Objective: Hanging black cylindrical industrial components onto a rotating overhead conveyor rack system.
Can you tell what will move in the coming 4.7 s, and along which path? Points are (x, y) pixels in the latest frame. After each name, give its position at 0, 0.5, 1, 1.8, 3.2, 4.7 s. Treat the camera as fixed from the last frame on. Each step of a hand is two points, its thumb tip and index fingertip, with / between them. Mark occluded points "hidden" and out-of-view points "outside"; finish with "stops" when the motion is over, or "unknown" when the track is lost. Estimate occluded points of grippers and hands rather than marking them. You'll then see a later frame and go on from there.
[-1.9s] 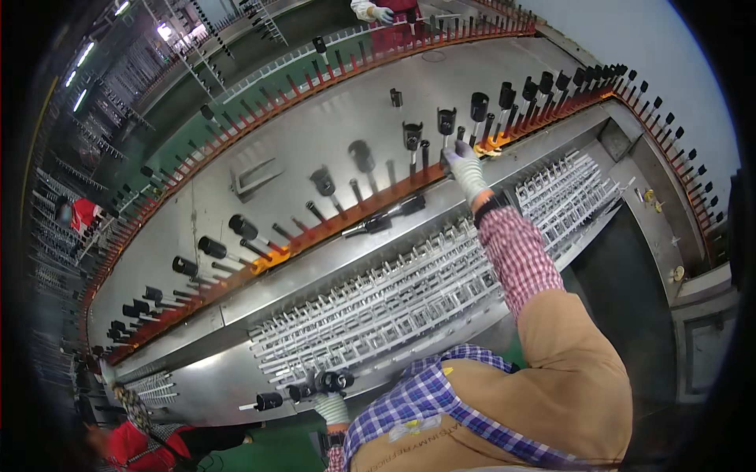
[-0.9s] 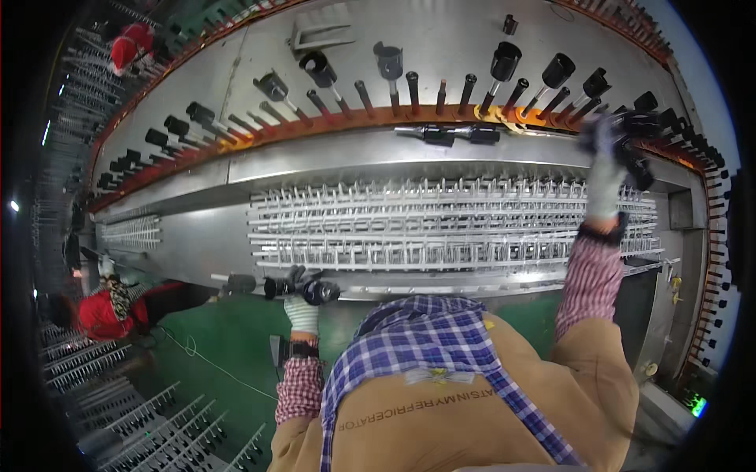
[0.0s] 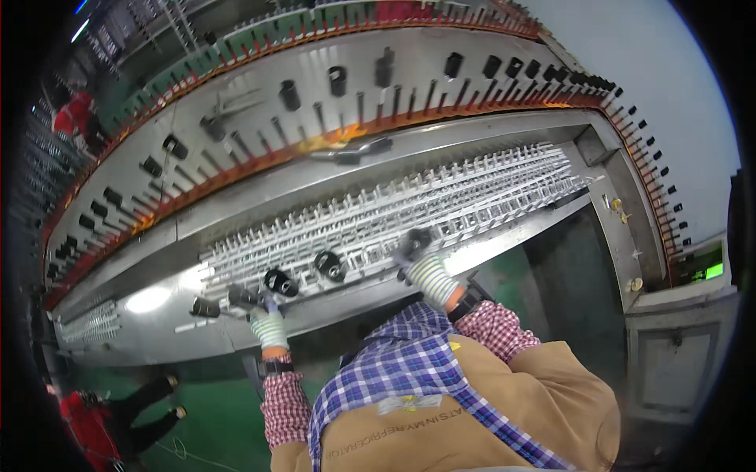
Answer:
long metal peg rack: (396, 262) (401, 281) (423, 273) (405, 266) (428, 267) (433, 246)
black cylindrical component: (413, 244) (345, 287) (357, 289) (360, 276) (346, 275) (350, 260)
black cylindrical component: (330, 265) (283, 300) (314, 288) (303, 292) (325, 273) (308, 271)
black cylindrical component: hidden (451, 77) (534, 99) (486, 226) (395, 268) (420, 234)
black cylindrical component: hidden (512, 74) (512, 74) (448, 209) (370, 271) (376, 250)
black cylindrical component: hidden hidden hidden hidden (500, 80) (489, 243)
black cylindrical component: hidden hidden hidden hidden (547, 80) (485, 212)
left hand: (266, 296)/(265, 304) (254, 310)/(238, 314) (386, 289)/(362, 286) (388, 264)/(379, 262) (386, 280)/(366, 282) (443, 235)/(426, 248)
right hand: (393, 256)/(397, 257) (486, 119)/(484, 119) (510, 86)/(510, 88) (471, 213)/(454, 221) (498, 91)/(499, 92) (485, 229)/(476, 221)

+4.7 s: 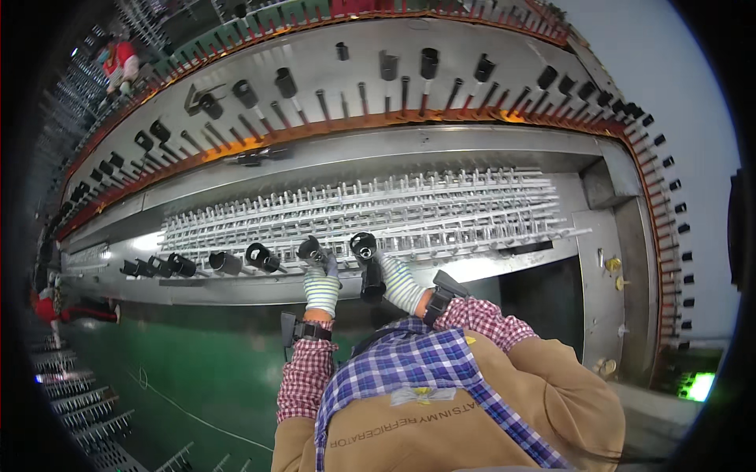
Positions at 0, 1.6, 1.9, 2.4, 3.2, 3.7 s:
long metal peg rack: (325, 267) (373, 270) (380, 264) (369, 251) (387, 251) (389, 247)
black cylindrical component: (226, 263) hidden hidden (269, 238) (287, 246) hidden
black cylindrical component: (373, 283) hidden hidden (374, 238) (378, 235) hidden
black cylindrical component: (363, 247) hidden hidden (348, 240) (364, 241) hidden
black cylindrical component: hidden (604, 133) (619, 141) (449, 262) (445, 230) (417, 246)
black cylindrical component: hidden (625, 117) (624, 118) (456, 223) (452, 235) (432, 233)
left hand: (335, 258)/(322, 265) (376, 263)/(361, 258) (390, 254)/(377, 257) (398, 244)/(395, 243) (428, 258)/(414, 245) (415, 241)/(404, 234)
right hand: (370, 265)/(367, 253) (597, 124)/(599, 125) (602, 114)/(598, 111) (445, 251)/(439, 245) (454, 251)/(455, 231) (579, 134)/(576, 135)

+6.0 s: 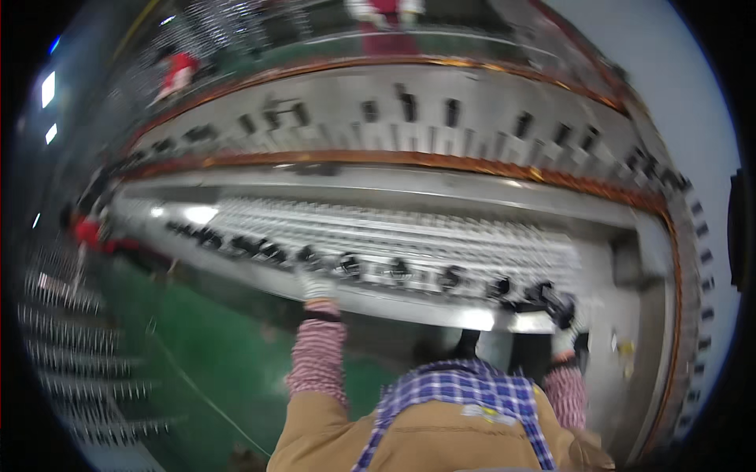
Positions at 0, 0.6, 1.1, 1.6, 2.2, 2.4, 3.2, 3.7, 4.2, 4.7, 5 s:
long metal peg rack: (325, 274) (319, 354) (205, 407) hidden hidden hidden hidden hidden hidden hidden hidden
long metal peg rack: hidden hidden hidden hidden hidden hidden (239, 235) (261, 239) (267, 238) (259, 252) (248, 252)
black cylindrical component: (562, 310) (508, 285) (227, 424) outside hidden hidden (235, 243) (220, 238) (294, 254) (263, 265) (273, 266)
left hand: (312, 257)/(323, 250) (282, 358)/(290, 341) (251, 431)/(252, 407) outside outside/(285, 466) (278, 466)/(275, 455) (192, 261)/(197, 260) (210, 227)/(214, 221) (188, 220)/(189, 214) (172, 227)/(173, 226) (176, 233)/(177, 229)
right hand: (580, 309)/(575, 301) (441, 274)/(429, 264) (197, 428)/(190, 423) unknown

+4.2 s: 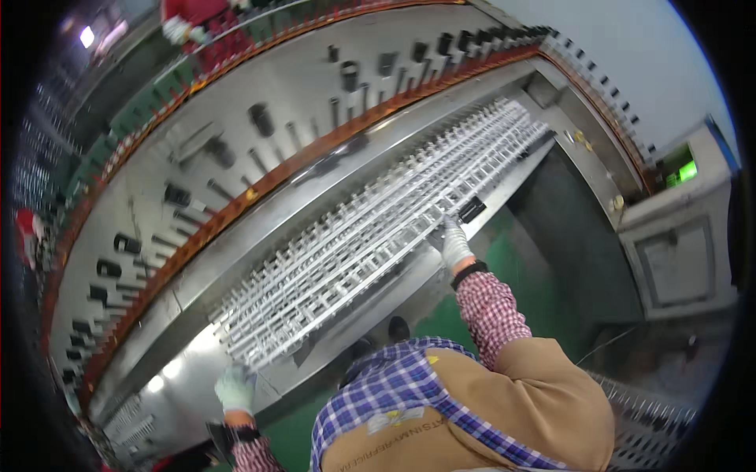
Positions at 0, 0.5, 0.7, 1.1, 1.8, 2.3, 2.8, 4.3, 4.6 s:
long metal peg rack: (413, 242) (440, 251) (424, 270) (404, 269) (427, 237) (462, 192) (462, 192) (388, 265) (391, 271)
black cylindrical component: (470, 210) (477, 234) (483, 226) (513, 209) (467, 214) (491, 167) (446, 77) (377, 280) (365, 317)
black cylindrical component: hidden hidden hidden hidden (231, 159) (322, 114) (350, 230) (302, 349) (298, 344)
black cylindrical component: hidden hidden hidden hidden hidden (340, 88) (356, 193) (257, 367) (255, 357)
black cylindrical component: hidden hidden hidden hidden hidden hidden (441, 56) (338, 261) (335, 299)
left hand: (252, 376)/(243, 369) (251, 411)/(246, 408) (259, 411)/(252, 405) (256, 382)/(257, 372) (255, 165)/(252, 173) (353, 104)/(341, 106) (334, 208)/(334, 198) (312, 322)/(309, 318) (311, 320)/(307, 316)
right hand: (445, 216)/(438, 215) (473, 226)/(444, 225) (478, 223)/(455, 223) (496, 213)/(475, 221) (422, 215)/(414, 218) (461, 152)/(451, 160) (434, 78)/(433, 78) (358, 281)/(347, 285) (354, 309)/(345, 301)

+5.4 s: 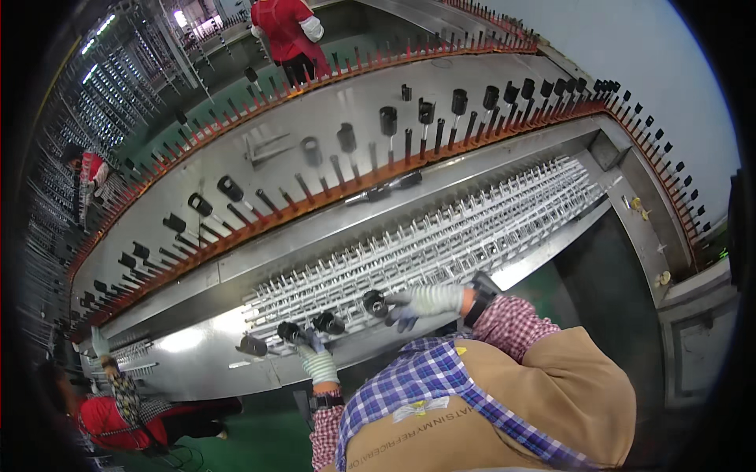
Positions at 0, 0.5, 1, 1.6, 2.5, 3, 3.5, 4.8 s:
long metal peg rack: (431, 307) (452, 292) (449, 300) (436, 296) (459, 285) (487, 276) (477, 273) (454, 283)
black cylindrical component: (377, 303) (348, 334) (342, 341) (355, 308) (332, 328) hidden hidden hidden
black cylindrical component: (292, 333) (279, 348) (279, 341) (279, 333) (275, 341) hidden hidden hidden
black cylindrical component: (330, 323) (318, 337) (315, 338) (318, 321) (313, 331) hidden hidden hidden
black cylindrical component: hidden (396, 133) (495, 121) (428, 315) (405, 303) (411, 316) (415, 299) (373, 311)
black cylindrical component: hidden hidden (496, 94) (408, 286) (367, 316) (382, 321) (386, 306) (345, 321)
black cylindrical component: hidden hidden hidden hidden (466, 107) (551, 126) (563, 129) (441, 284)
black cylindrical component: hidden hidden hidden hidden hidden (544, 93) (547, 106) (415, 295)
left hand: (312, 336)/(302, 335) (323, 353)/(299, 352) (334, 344)/(330, 338) (338, 321)/(339, 332) (330, 326)/(315, 336) (426, 313)/(407, 313) (442, 287)/(434, 286) (413, 306)/(396, 302)
right hand: (390, 304)/(383, 298) (387, 144)/(393, 145) (479, 122)/(477, 115) (422, 289)/(410, 297) (487, 156)/(487, 157) (532, 111)/(528, 118) (536, 124)/(528, 125) (532, 148)/(528, 146)

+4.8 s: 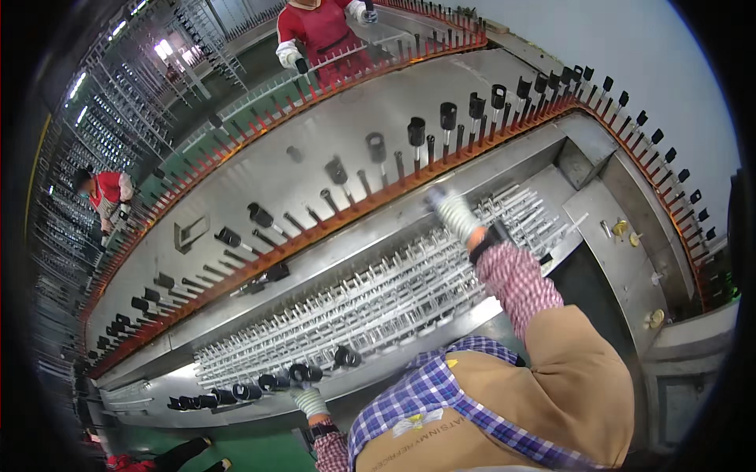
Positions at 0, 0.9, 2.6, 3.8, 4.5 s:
long metal peg rack: (345, 363) (371, 362) (385, 344) (389, 315) (391, 306)
black cylindrical component: (346, 356) (336, 369) hidden hidden hidden
black cylindrical component: (377, 147) (517, 113) (362, 348) (384, 302) (370, 295)
black cylindrical component: hidden (517, 88) (342, 356) (350, 312) (344, 303)
black cylindrical component: hidden hidden (496, 104) (466, 297) (472, 261)
black cylindrical component: hidden hidden (551, 89) (450, 264) (428, 277)
left hand: (313, 380)/(299, 374) (359, 357)/(350, 352) (360, 364)/(345, 368) (416, 295)/(408, 307) (406, 293)/(397, 296)
right hand: (431, 200)/(432, 194) (497, 113)/(498, 106) (495, 118)/(496, 117) (467, 289)/(451, 274) (484, 282)/(476, 271)

